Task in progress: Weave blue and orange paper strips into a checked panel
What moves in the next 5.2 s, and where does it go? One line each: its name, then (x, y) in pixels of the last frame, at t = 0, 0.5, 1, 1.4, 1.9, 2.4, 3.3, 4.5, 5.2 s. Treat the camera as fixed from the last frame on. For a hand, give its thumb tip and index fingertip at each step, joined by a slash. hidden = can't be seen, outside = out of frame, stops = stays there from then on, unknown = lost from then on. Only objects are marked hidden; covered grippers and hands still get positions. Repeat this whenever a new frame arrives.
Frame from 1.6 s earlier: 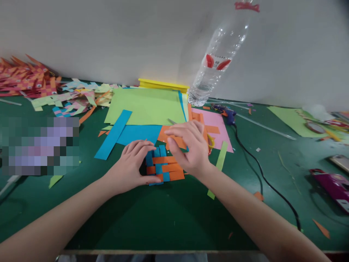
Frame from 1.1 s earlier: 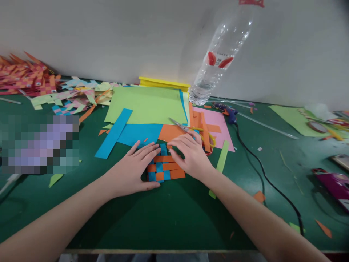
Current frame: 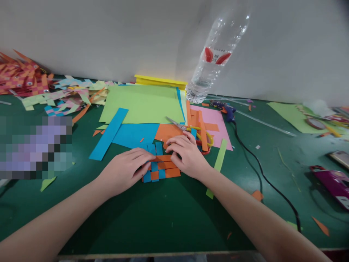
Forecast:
left hand: (150, 164)/(155, 161) (150, 163)/(156, 158) (149, 164)/(158, 159) (149, 164)/(158, 161) (149, 165)/(156, 162) (150, 166)/(158, 164) (150, 166)/(156, 159) (147, 164)/(154, 158) (144, 161)/(155, 139)
right hand: (174, 152)/(168, 156) (170, 154)/(171, 148) (167, 157)/(168, 149) (171, 155)/(173, 153) (169, 166)/(173, 170) (168, 164)/(171, 169) (167, 152)/(165, 149) (164, 166)/(158, 162) (164, 168)/(154, 163)

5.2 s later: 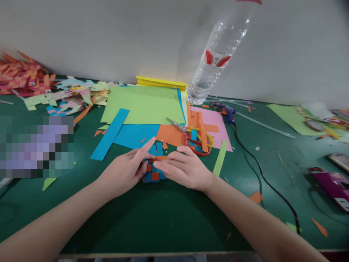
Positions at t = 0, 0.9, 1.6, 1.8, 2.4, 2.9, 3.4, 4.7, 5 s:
left hand: (145, 162)/(156, 139) (152, 188)/(158, 150) (151, 182)/(159, 151) (150, 181)/(160, 152) (151, 181)/(159, 154) (152, 181)/(158, 157) (153, 171)/(160, 153) (143, 166)/(160, 160) (143, 165)/(160, 160)
right hand: (165, 169)/(156, 163) (161, 189)/(160, 162) (161, 185)/(161, 162) (161, 184)/(161, 162) (163, 186)/(160, 158) (165, 185)/(164, 162) (169, 181)/(167, 167) (169, 174)/(164, 170) (170, 174)/(167, 173)

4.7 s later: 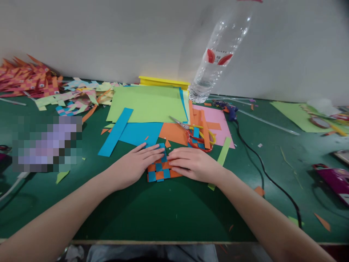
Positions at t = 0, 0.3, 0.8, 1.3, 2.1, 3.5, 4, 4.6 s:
left hand: (148, 162)/(164, 157) (148, 162)/(164, 157) (148, 161)/(164, 156) (150, 161)/(164, 158) (148, 160)/(164, 158) (155, 185)/(143, 161) (155, 182)/(143, 159) (154, 182)/(145, 158)
right hand: (173, 169)/(168, 166) (173, 169)/(171, 168) (175, 178)/(176, 171) (174, 176)/(173, 176) (179, 174)/(176, 175) (169, 182)/(167, 160) (167, 180)/(166, 157) (167, 180)/(166, 156)

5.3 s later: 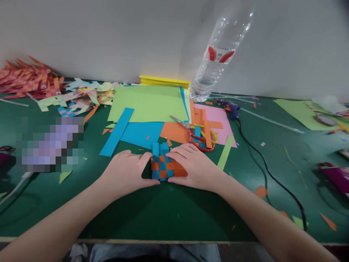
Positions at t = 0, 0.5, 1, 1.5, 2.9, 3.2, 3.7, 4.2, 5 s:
left hand: (156, 180)/(148, 160) (158, 171)/(148, 158) (158, 167)/(158, 165) (163, 177)/(168, 161) (163, 182)/(169, 162) (162, 182)/(170, 164) (162, 181)/(168, 166) (160, 174)/(164, 160) (146, 149)/(148, 145)
right hand: (168, 181)/(167, 157) (169, 180)/(167, 156) (168, 180)/(167, 156) (172, 169)/(169, 158) (173, 178)/(170, 161) (173, 175)/(171, 161) (176, 179)/(178, 166) (175, 172)/(175, 168) (173, 174)/(168, 160)

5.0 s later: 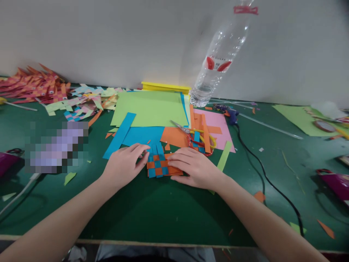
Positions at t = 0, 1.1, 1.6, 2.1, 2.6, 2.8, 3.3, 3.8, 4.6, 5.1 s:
left hand: (147, 153)/(148, 149) (147, 151)/(151, 152) (149, 154)/(154, 151) (145, 146)/(145, 142) (149, 158)/(155, 144) (148, 160)/(160, 147) (154, 157)/(159, 158) (159, 155)/(160, 152) (157, 152)/(159, 156) (154, 150)/(159, 154)
right hand: (172, 178)/(167, 164) (173, 178)/(168, 165) (173, 177)/(169, 166) (172, 177)/(168, 165) (173, 178)/(168, 165) (173, 177)/(169, 166) (172, 176)/(169, 156) (173, 159)/(171, 163) (172, 163)/(172, 169) (172, 161)/(171, 167)

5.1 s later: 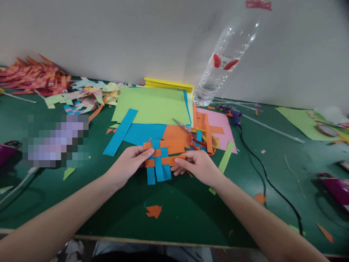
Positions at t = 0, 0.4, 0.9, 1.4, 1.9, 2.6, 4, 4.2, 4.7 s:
blue and orange woven paper panel: (162, 157) (163, 157) (163, 155) (165, 152) (164, 152) (165, 152) (166, 153) (167, 153) (170, 157)
left hand: (157, 148)/(161, 152) (158, 150)/(161, 148) (165, 167)/(161, 146) (165, 163)/(167, 158) (164, 161)/(166, 164) (165, 162)/(165, 166) (164, 164)/(164, 168) (165, 166)/(165, 168) (167, 169)/(163, 175)
right hand: (175, 160)/(173, 165) (174, 160)/(172, 163) (175, 159)/(172, 161) (176, 156)/(174, 159) (176, 157)/(172, 162) (173, 160)/(171, 164) (176, 160)/(171, 162) (176, 163)/(176, 167) (172, 163)/(179, 178)

